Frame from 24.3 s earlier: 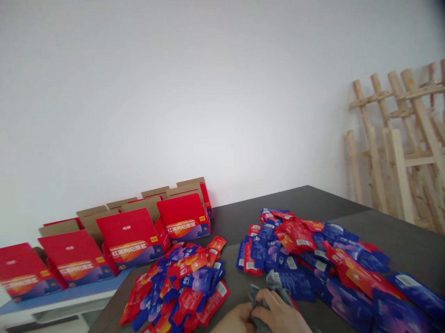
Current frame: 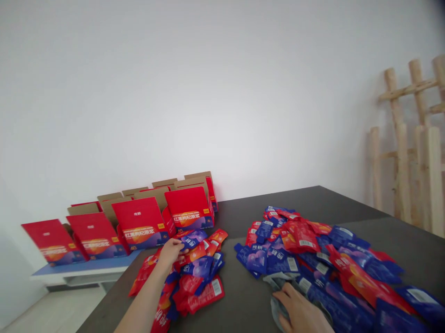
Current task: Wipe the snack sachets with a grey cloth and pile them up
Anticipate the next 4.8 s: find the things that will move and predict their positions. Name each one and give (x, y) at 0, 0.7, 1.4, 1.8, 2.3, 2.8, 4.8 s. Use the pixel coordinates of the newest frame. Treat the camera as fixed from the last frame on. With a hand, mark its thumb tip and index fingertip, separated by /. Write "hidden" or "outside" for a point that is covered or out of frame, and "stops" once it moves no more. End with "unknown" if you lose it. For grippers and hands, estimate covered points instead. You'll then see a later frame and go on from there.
grey cloth: (279, 292) (281, 295) (280, 292) (280, 300) (279, 311) (294, 295) hidden
blue snack sachet: (257, 261) (257, 261) (269, 260) (275, 281) (280, 285) (266, 300) (263, 308)
left hand: (184, 245)/(182, 244) (265, 289)/(256, 262) (272, 275)/(264, 267) (263, 280)/(269, 276) (264, 283)/(272, 260) (252, 327)/(255, 331) (254, 322)/(256, 320)

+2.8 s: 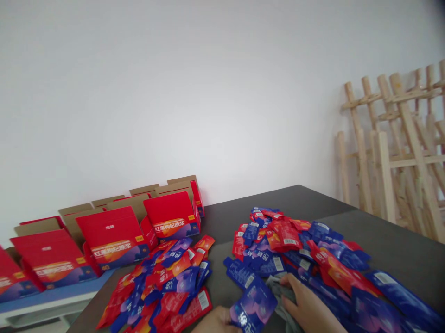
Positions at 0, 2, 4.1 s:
blue snack sachet: (254, 305) (252, 314) (245, 296)
left hand: outside (242, 332)/(245, 330) (232, 308)/(240, 309)

